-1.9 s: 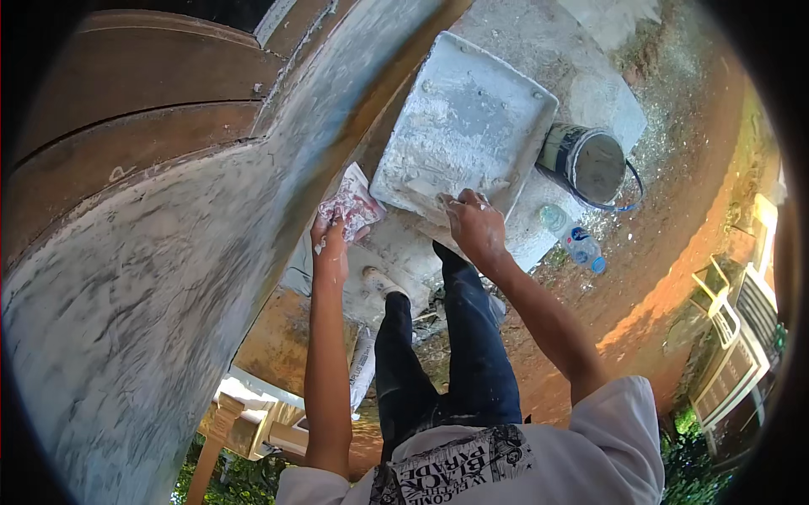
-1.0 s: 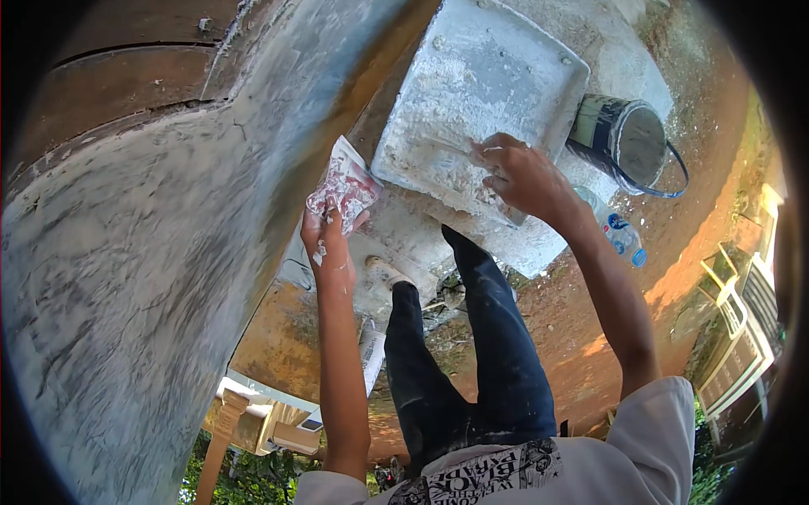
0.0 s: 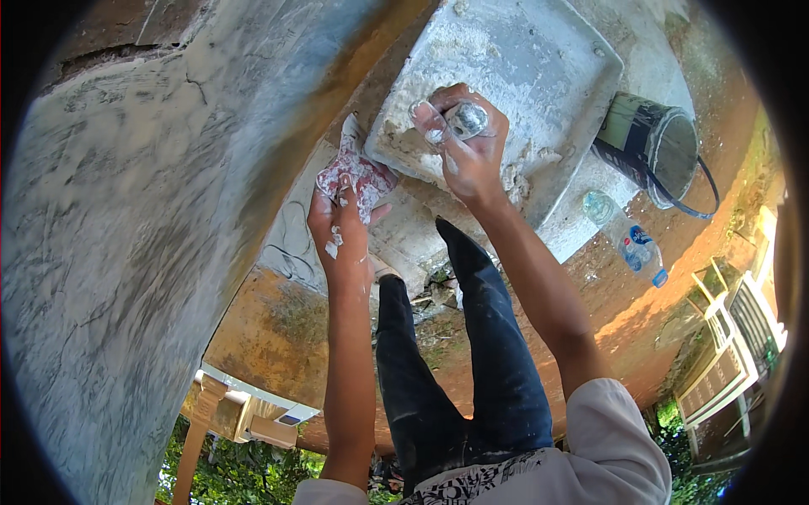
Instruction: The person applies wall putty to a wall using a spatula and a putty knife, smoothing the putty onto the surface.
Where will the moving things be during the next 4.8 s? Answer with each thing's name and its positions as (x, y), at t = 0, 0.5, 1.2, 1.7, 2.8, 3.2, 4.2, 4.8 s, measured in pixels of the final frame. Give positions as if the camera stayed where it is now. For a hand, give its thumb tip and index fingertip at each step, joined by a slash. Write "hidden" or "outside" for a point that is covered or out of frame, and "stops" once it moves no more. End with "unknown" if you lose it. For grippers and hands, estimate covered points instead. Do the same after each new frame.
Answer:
wide red plastic putty spatula: (355, 173) (356, 175) (362, 170) (360, 172) (360, 177) (355, 176) (361, 174) (361, 188)
narrow metal putty knife: (449, 126) (467, 129) (479, 111) (478, 117) (432, 154) (426, 166) (464, 122) (479, 119)
left hand: (351, 184)/(352, 166) (353, 182)/(354, 164) (356, 183)/(356, 163) (353, 186)/(354, 167) (355, 184)/(356, 166) (357, 185)/(354, 166) (353, 185)/(354, 168) (347, 203)/(342, 183)
right hand: (422, 114)/(427, 113) (448, 114)/(455, 112) (492, 102)/(480, 85) (478, 100)/(482, 95) (403, 146)/(410, 142) (405, 158)/(413, 147) (426, 131)/(426, 116) (531, 113)/(521, 102)

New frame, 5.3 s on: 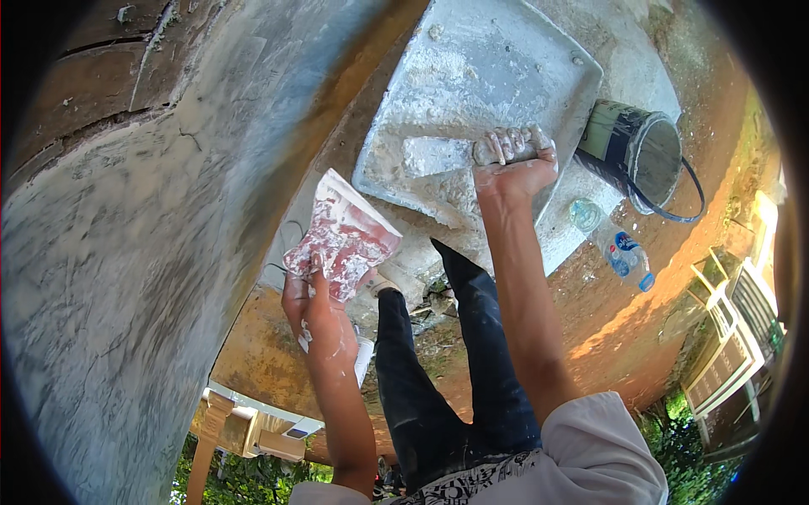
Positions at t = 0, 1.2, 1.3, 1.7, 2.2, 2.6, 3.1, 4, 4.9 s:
wide red plastic putty spatula: (344, 237) (421, 235) (420, 230) (391, 251) (379, 248) (353, 253) (348, 261) (340, 273) (314, 280)
narrow metal putty knife: (468, 153) (583, 272) (554, 246) (501, 206) (496, 204) (458, 150) (473, 192) (427, 158) (470, 164)
left hand: (313, 263)/(309, 241) (385, 230)/(389, 207) (390, 232)/(390, 211) (347, 268)/(342, 243) (346, 264)/(337, 239) (321, 275)/(317, 255) unknown
right hand: (539, 137)/(530, 140) (695, 301)/(675, 302) (662, 217)/(645, 234) (557, 153)/(552, 165) (574, 157)/(563, 165) (535, 141)/(513, 130) (468, 198)/(479, 179) (433, 165)/(442, 150) (490, 180)/(479, 162)

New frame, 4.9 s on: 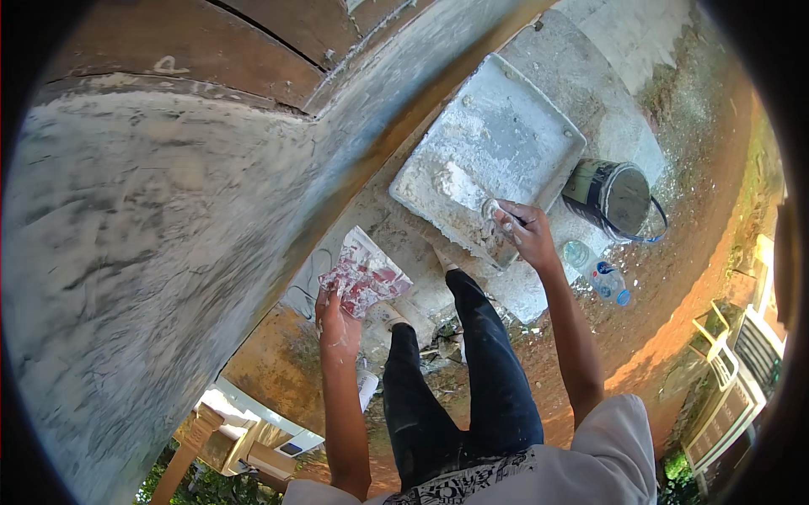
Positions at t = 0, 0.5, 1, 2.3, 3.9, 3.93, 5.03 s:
wide red plastic putty spatula: (365, 274) (306, 416) (248, 501) (152, 455) (163, 456) (161, 459) (165, 463)
narrow metal putty knife: (488, 206) (534, 344) (281, 475) (162, 449) (159, 448) (158, 448) (160, 455)
left hand: (336, 284)/(340, 266) (277, 436)/(280, 409) outside/(240, 490) (160, 452)/(155, 462) (178, 457)/(166, 460) (175, 457)/(163, 461) (178, 463)/(167, 468)
right hand: (501, 217)/(494, 205) (548, 361)/(537, 332) (295, 486)/(277, 468) (154, 458)/(163, 447) (151, 470)/(154, 441) (152, 470)/(156, 442) (152, 467)/(162, 451)

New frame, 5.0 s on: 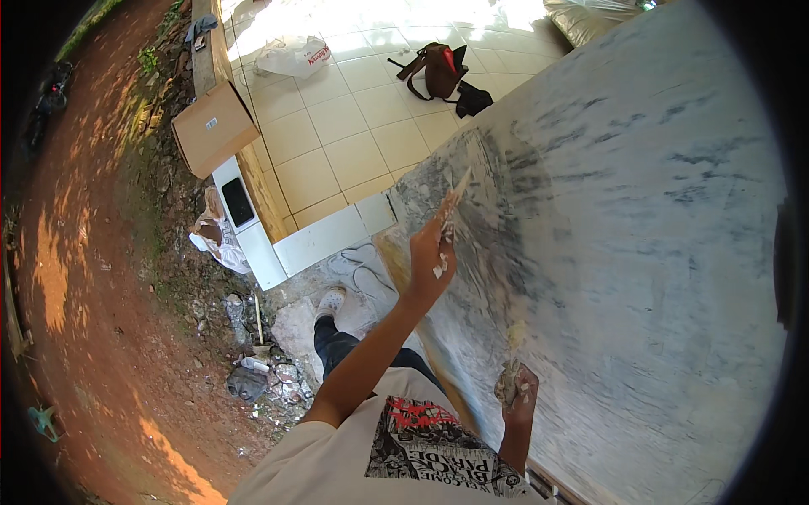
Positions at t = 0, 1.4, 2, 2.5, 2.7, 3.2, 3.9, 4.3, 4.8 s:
wide red plastic putty spatula: (459, 193) (484, 199) (445, 206) (493, 253) (450, 193) (460, 198) (449, 173) (502, 263) (484, 196)
narrow metal putty knife: (512, 364) (507, 387) (504, 391) (503, 397) (506, 388) (503, 390) (517, 383) (511, 386) (510, 389)
left hand: (446, 237)/(456, 198) (470, 236)/(483, 201) (437, 222)/(449, 202) (473, 274)/(490, 245) (442, 225)/(452, 195) (441, 230)/(457, 196) (442, 217)/(448, 179) (490, 288)/(504, 257) (466, 233)/(481, 194)
right hand: (525, 374)/(510, 367) (517, 399)/(501, 392) (518, 403)/(500, 399) (515, 406)/(501, 399) (515, 398)/(499, 392) (514, 397)/(500, 393) (526, 393)/(511, 391) stops

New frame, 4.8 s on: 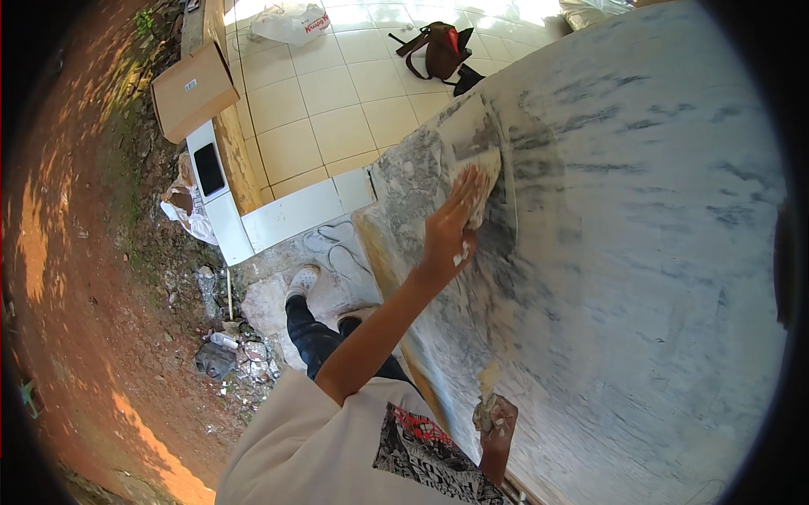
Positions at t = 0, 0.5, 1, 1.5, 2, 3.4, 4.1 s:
wide red plastic putty spatula: (482, 179) (470, 156) (469, 143) (403, 99) (467, 73) (485, 254) (481, 265)
narrow metal putty knife: (487, 399) (486, 398) (486, 393) (473, 391) (443, 379) (448, 399) (473, 398)
left hand: (455, 219)/(478, 175) (445, 203)/(472, 156) (443, 193)/(469, 145) (398, 95)/(399, 86) (477, 58)/(469, 31) (466, 287)/(490, 255) (453, 282)/(479, 253)
right hand: (502, 411)/(482, 399) (498, 409)/(479, 398) (500, 406)/(480, 395) (487, 402)/(469, 398) (457, 390)/(443, 387) (460, 407)/(446, 398) (489, 416)/(472, 397)

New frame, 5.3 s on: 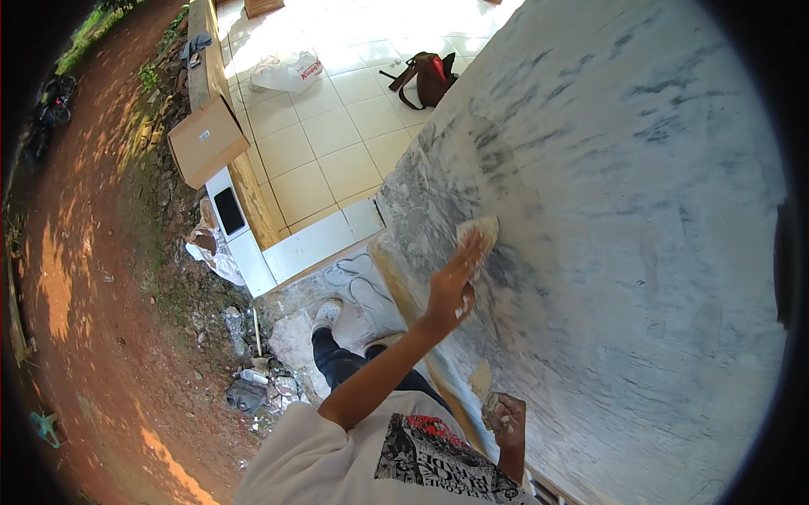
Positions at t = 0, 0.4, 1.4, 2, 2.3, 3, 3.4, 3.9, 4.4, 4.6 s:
wide red plastic putty spatula: (478, 239) (421, 204) (411, 184) (399, 196) (448, 215) (441, 188) (402, 167) (474, 318) (471, 193) (480, 296)
narrow metal putty knife: (488, 399) (494, 395) (513, 409) (502, 404) stops
left hand: (464, 279)/(485, 242) (404, 233)/(417, 197) (407, 218)/(414, 184) (400, 222)/(404, 184) (440, 253)/(455, 216) (431, 225)/(444, 186) (403, 194)/(409, 152) (449, 328)/(475, 310) (463, 239)/(479, 196) (450, 313)/(471, 285)
right hand: (503, 410)/(490, 401) (509, 407)/(493, 396) (527, 418)/(510, 411) (513, 415)/(501, 403) (512, 411)/(497, 407) (512, 412)/(498, 406) (516, 406)/(501, 398) stops

